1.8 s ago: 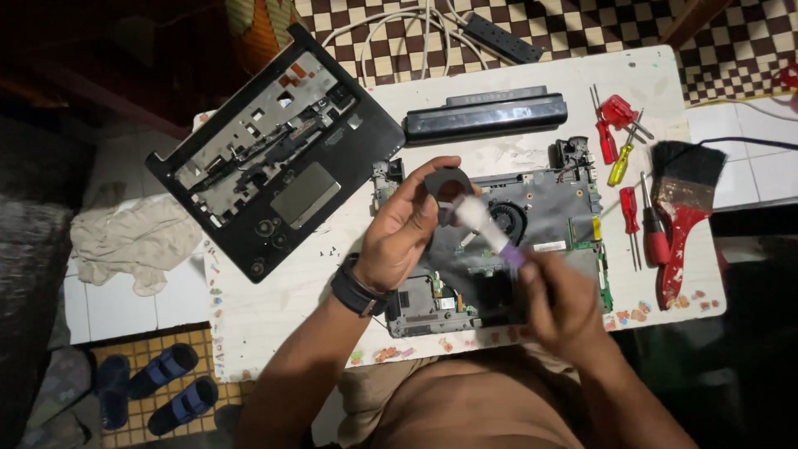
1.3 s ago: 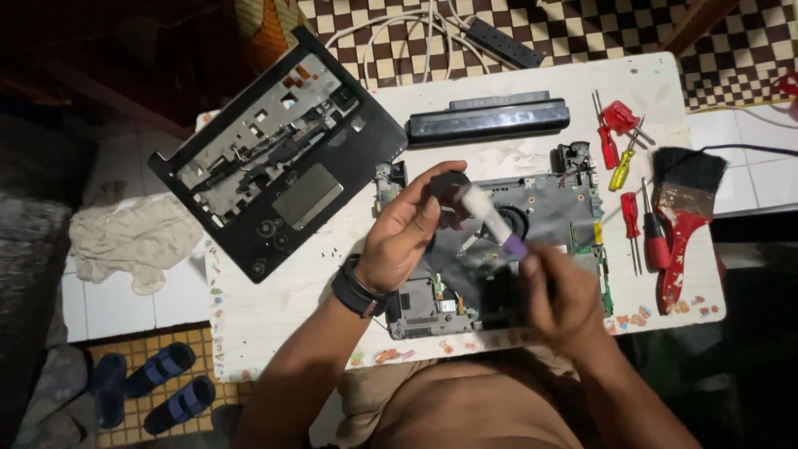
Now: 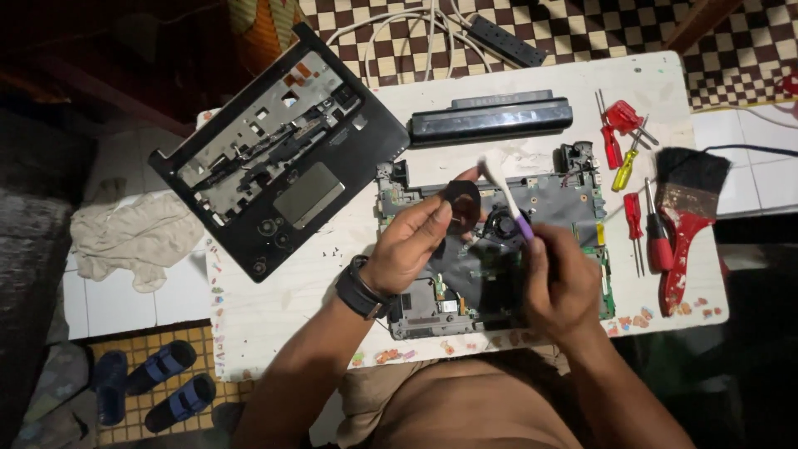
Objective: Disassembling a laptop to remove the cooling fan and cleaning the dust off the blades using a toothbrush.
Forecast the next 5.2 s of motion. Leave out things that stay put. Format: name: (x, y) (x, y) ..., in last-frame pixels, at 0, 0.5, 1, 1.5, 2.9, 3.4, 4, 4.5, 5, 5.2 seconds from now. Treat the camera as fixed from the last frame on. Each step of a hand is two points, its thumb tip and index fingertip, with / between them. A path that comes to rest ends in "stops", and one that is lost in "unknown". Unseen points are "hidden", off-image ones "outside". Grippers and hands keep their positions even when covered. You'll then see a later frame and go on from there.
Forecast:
white and purple toothbrush: (524, 227) (518, 231) (503, 239) (508, 244) (508, 250) (490, 261) (486, 262) (500, 250) (509, 243) (507, 243)
black fan cover plate with round hole: (461, 206) (464, 212) (461, 209) (459, 207) (450, 199) (447, 193) (448, 192) (442, 192) (448, 195) (446, 198)
left hand: (450, 199)/(483, 190) (443, 209)/(478, 206) (436, 211)/(466, 209) (435, 203)/(480, 195) (435, 198)/(469, 171) (440, 206)/(461, 165) (438, 206)/(454, 162) (430, 200)/(449, 158) (428, 198)/(454, 164) (425, 193)/(460, 166)
right hand: (539, 244)/(523, 232) (533, 249)/(523, 238) (515, 256)/(504, 245) (521, 262)/(509, 252) (523, 267)/(515, 256) (505, 282)/(496, 267) (502, 282)/(492, 265) (514, 267)/(499, 255) (521, 258)/(508, 246) (520, 260)/(509, 248)

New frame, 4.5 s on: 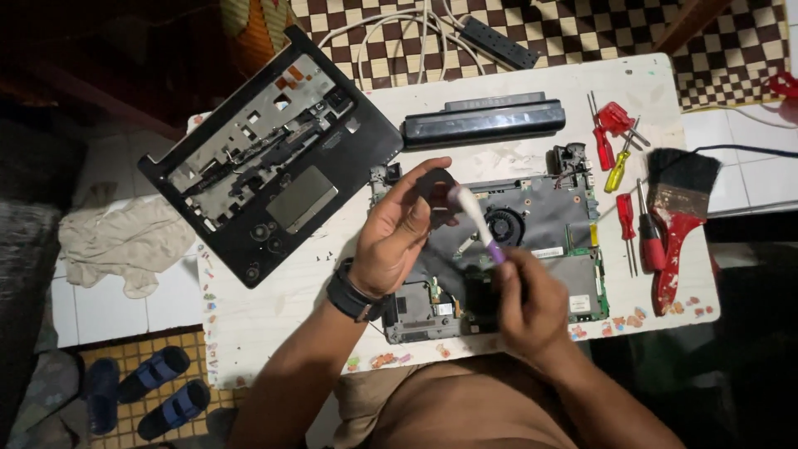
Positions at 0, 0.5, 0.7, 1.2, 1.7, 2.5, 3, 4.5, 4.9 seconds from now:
white and purple toothbrush: (495, 252) (503, 245) (501, 244) (504, 242) (496, 247) (498, 246) (500, 246) (511, 249) (501, 257)
black fan cover plate with round hole: (436, 195) (442, 198) (440, 201) (434, 206) (447, 210) (455, 214) (453, 222) (450, 212) (448, 204)
left hand: (424, 203)/(443, 161) (422, 201)/(448, 167) (419, 196)/(454, 169) (408, 187)/(454, 205) (429, 196)/(456, 233) (448, 210)/(463, 239) (452, 227)/(470, 223) (437, 206)/(461, 216) (432, 204)/(459, 201)
right hand: (509, 269)/(494, 257) (516, 260)/(503, 248) (515, 262)/(504, 250) (515, 260)/(507, 248) (504, 263)/(497, 253) (508, 264)/(499, 254) (516, 264)/(507, 256) (518, 266)/(511, 255) (511, 273)/(506, 261)

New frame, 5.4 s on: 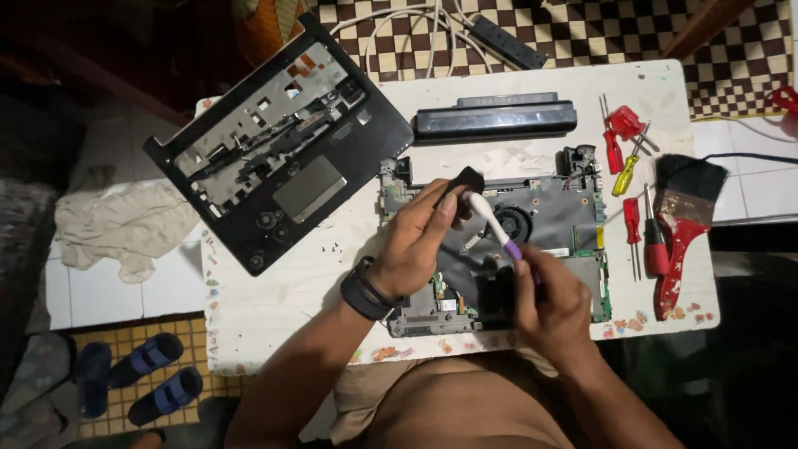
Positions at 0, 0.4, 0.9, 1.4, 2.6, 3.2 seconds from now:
white and purple toothbrush: (512, 249) (544, 239) (539, 234) (551, 230) (516, 255) (507, 262)
black fan cover plate with round hole: (460, 197) (480, 204) (502, 250) (471, 227) (456, 204) (458, 207)
left hand: (447, 197)/(473, 176) (466, 214)/(496, 168) (482, 248)/(520, 229) (478, 259)/(495, 201) (464, 222)/(467, 166) (470, 231)/(473, 173)
right hand: (520, 266)/(513, 255) (530, 253)/(522, 241) (515, 255)/(504, 246) (549, 247)/(524, 242) (519, 269)/(511, 256) (510, 281)/(499, 273)

